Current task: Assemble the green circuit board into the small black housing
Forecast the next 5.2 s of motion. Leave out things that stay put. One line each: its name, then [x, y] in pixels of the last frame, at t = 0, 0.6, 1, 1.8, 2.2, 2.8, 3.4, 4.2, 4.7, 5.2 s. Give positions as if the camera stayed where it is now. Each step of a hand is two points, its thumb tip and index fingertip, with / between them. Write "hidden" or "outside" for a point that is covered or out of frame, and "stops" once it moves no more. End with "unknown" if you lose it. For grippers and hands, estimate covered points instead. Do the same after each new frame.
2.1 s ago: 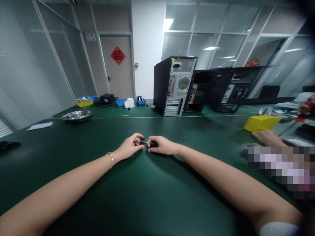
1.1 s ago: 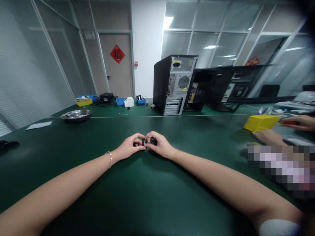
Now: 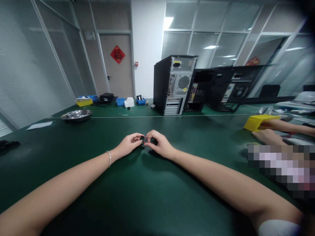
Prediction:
right hand: [145, 144]/[149, 143] [145, 146]/[143, 143] [146, 142]/[144, 138] [145, 141]/[146, 140] [146, 139]/[149, 144] [147, 139]/[148, 143] stops

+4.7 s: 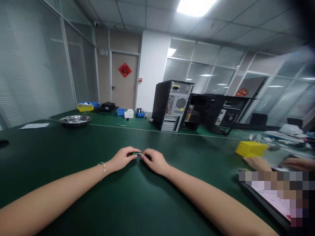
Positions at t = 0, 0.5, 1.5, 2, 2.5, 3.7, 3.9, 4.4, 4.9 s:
left hand: [137, 155]/[141, 152] [137, 156]/[141, 153] [137, 157]/[141, 153] [138, 156]/[142, 153] [138, 157]/[142, 153] [138, 154]/[141, 151] [137, 151]/[138, 147] [135, 151]/[139, 145] [138, 153]/[141, 149]

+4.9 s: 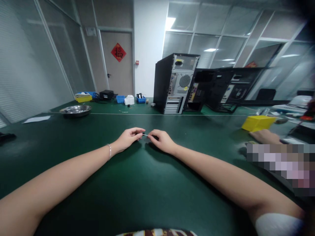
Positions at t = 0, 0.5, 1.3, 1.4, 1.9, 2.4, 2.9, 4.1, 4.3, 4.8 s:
small black housing: [141, 134] [140, 135] [144, 136] [143, 134] [144, 140] [141, 140] [142, 140] [146, 139] stops
small green circuit board: hidden [141, 135] hidden hidden hidden [150, 146] stops
left hand: [143, 135]/[145, 131] [144, 137]/[146, 133] [144, 136]/[146, 133] [144, 135]/[144, 133] [145, 139]/[148, 140] [146, 140]/[147, 139] [146, 145]/[146, 138] [146, 142]/[146, 139] stops
right hand: [149, 136]/[148, 139] [149, 136]/[148, 139] [149, 136]/[147, 138] [150, 135]/[148, 138] [150, 134]/[148, 137] [149, 136]/[149, 138] [150, 146]/[150, 145] [147, 138]/[147, 139] stops

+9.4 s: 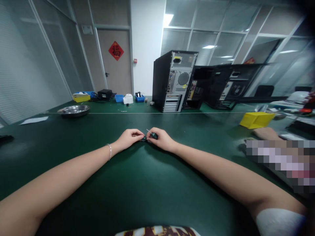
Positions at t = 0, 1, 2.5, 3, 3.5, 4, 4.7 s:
left hand: [144, 137]/[144, 137] [144, 137]/[145, 137] [144, 136]/[143, 131] [144, 136]/[145, 132] [145, 137]/[144, 133] [145, 136]/[144, 133] [146, 139]/[149, 131]
right hand: [148, 138]/[148, 139] [148, 139]/[146, 139] [146, 136]/[146, 136] [145, 136]/[147, 136] [145, 136]/[147, 136] [145, 135]/[148, 136] [142, 136]/[147, 136]

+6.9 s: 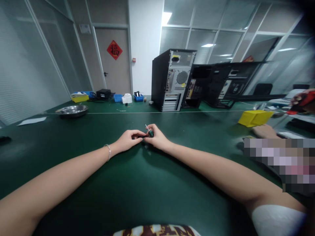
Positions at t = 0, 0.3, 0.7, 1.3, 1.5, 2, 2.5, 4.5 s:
right hand: [144, 139]/[146, 130] [144, 135]/[146, 134] [144, 137]/[145, 136] [145, 140]/[141, 133] [145, 140]/[142, 132] [143, 139]/[142, 133] [144, 139]/[142, 135] unknown

